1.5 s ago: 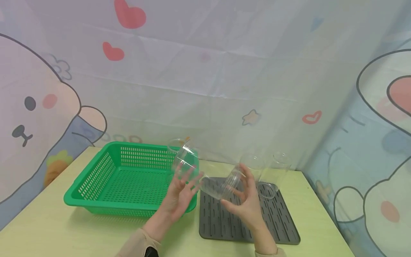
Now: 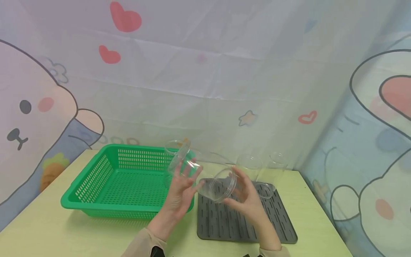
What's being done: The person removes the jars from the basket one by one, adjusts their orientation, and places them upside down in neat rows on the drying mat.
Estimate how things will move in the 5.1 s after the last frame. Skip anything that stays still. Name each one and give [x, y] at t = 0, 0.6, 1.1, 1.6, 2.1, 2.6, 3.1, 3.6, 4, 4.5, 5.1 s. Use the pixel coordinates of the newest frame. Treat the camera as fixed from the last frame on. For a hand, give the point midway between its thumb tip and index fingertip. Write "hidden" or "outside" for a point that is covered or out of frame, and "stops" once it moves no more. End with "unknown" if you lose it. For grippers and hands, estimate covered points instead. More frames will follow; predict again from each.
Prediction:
wide clear plastic jar: [202, 173] [207, 169] [211, 168] [216, 170] [218, 175] stops
left hand: [190, 162] [199, 160] [208, 160] [213, 163] [216, 167] [216, 167] [216, 168] [216, 167] [214, 168] [216, 173] [190, 155]
right hand: [226, 179] [242, 181] [259, 185] [272, 193] [276, 197] [277, 200] stops

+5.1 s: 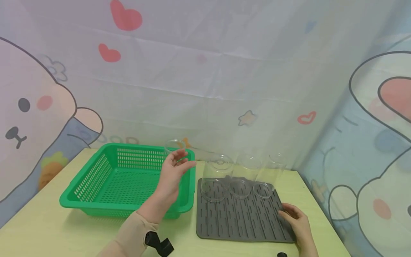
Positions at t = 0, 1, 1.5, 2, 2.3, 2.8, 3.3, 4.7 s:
tall narrow clear plastic jar: [173, 163] [173, 163] [173, 163] [173, 163] [171, 163] [167, 158] [168, 154] [185, 173]
right hand: [275, 201] [275, 201] [275, 202] [275, 201] [275, 201] [275, 199] [277, 187] [220, 180]

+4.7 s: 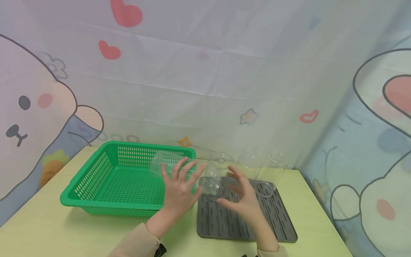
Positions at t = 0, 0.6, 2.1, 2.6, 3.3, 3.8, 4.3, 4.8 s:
tall narrow clear plastic jar: [186, 172] [194, 178] [208, 169] [205, 170] [209, 171] [217, 169] [225, 165] [246, 173]
left hand: [202, 171] [208, 178] [179, 157] [190, 160] [196, 161] [204, 159] [216, 157] [239, 164]
right hand: [221, 179] [216, 181] [231, 176] [228, 176] [231, 176] [243, 176] [269, 180] [279, 190]

